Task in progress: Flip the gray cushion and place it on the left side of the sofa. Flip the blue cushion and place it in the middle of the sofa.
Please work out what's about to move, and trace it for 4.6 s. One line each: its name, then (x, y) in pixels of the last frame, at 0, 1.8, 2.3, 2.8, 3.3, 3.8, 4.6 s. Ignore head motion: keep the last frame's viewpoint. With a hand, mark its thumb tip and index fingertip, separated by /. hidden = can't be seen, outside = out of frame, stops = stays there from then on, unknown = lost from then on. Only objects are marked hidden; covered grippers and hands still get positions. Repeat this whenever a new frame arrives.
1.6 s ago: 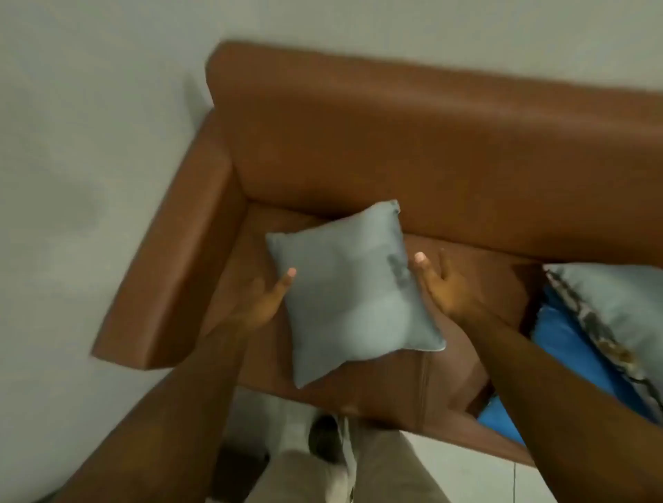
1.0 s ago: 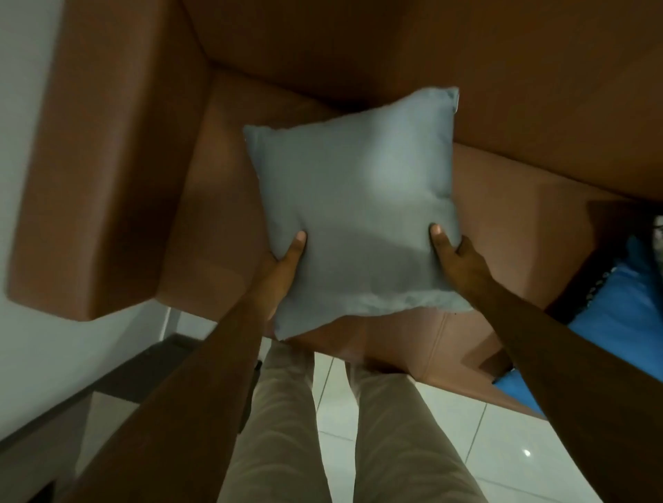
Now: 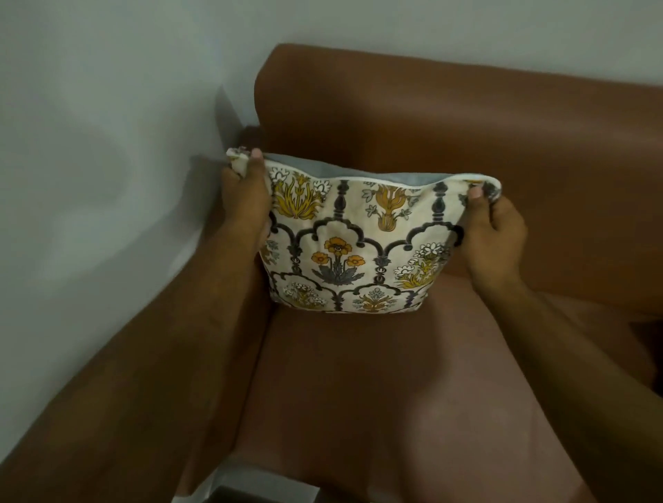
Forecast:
gray cushion with cream floral front: (354, 241) (624, 365) stops
blue cushion with patterned front: hidden outside (654, 475) (547, 452) (583, 482) (627, 386) (617, 286)
left hand: (258, 151)/(256, 160) outside/(650, 465) (646, 417)/(582, 394) (541, 455)/(491, 408) (537, 416)/(484, 408) (598, 250)/(500, 259) (599, 254)/(543, 238)

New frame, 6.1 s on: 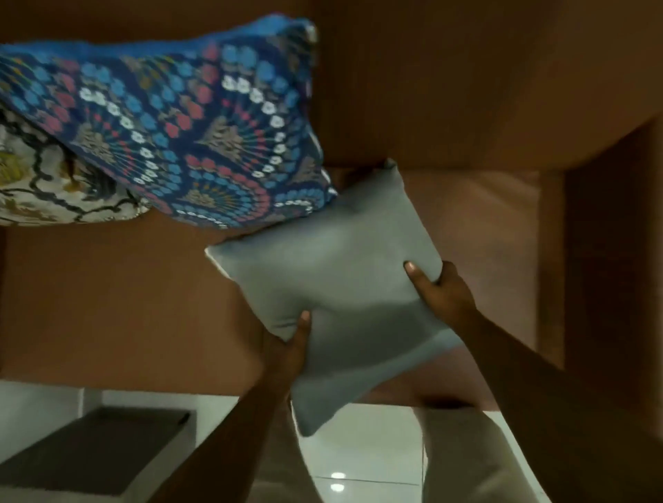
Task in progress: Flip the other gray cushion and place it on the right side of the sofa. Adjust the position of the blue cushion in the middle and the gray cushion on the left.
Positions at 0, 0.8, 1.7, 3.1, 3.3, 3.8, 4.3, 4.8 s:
blue cushion with patterned front: (186, 130) (186, 130) (186, 130) (186, 130) (186, 130) (186, 130) (186, 130) (223, 147)
gray cushion with cream floral front: (342, 290) outside (549, 150) (534, 124) (564, 127) (528, 133) (537, 161) (537, 161)
left hand: (305, 309)/(286, 300) (548, 30)/(514, 90) (630, 166)/(573, 49) (618, 69)/(509, 63) outside/(569, 35) (620, 108)/(549, 30) (474, 149)/(382, 77) (188, 158)/(140, 57)
right hand: (405, 263)/(428, 266) outside outside outside outside outside (591, 164)/(605, 123) (259, 190)/(308, 132)

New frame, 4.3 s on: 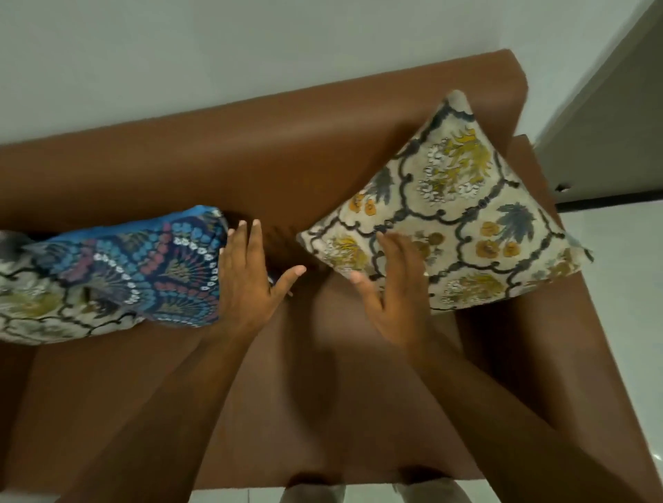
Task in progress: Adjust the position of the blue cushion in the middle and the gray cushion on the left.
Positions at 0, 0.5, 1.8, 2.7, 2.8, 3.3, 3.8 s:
gray cushion with cream floral front: (47, 303) (47, 303) (47, 303) (47, 303) (31, 286) (79, 272) (38, 261)
blue cushion with patterned front: (155, 270) (191, 267) (231, 247) (277, 259) stops
left hand: (302, 263)/(256, 226) (148, 287)/(127, 229) (148, 276)/(118, 235) outside outside outside outside
right hand: (357, 265)/(381, 236) (202, 298)/(241, 252) (199, 254)/(244, 216) (0, 333)/(59, 287) (5, 335)/(53, 289) (50, 306)/(57, 302) outside/(15, 241)

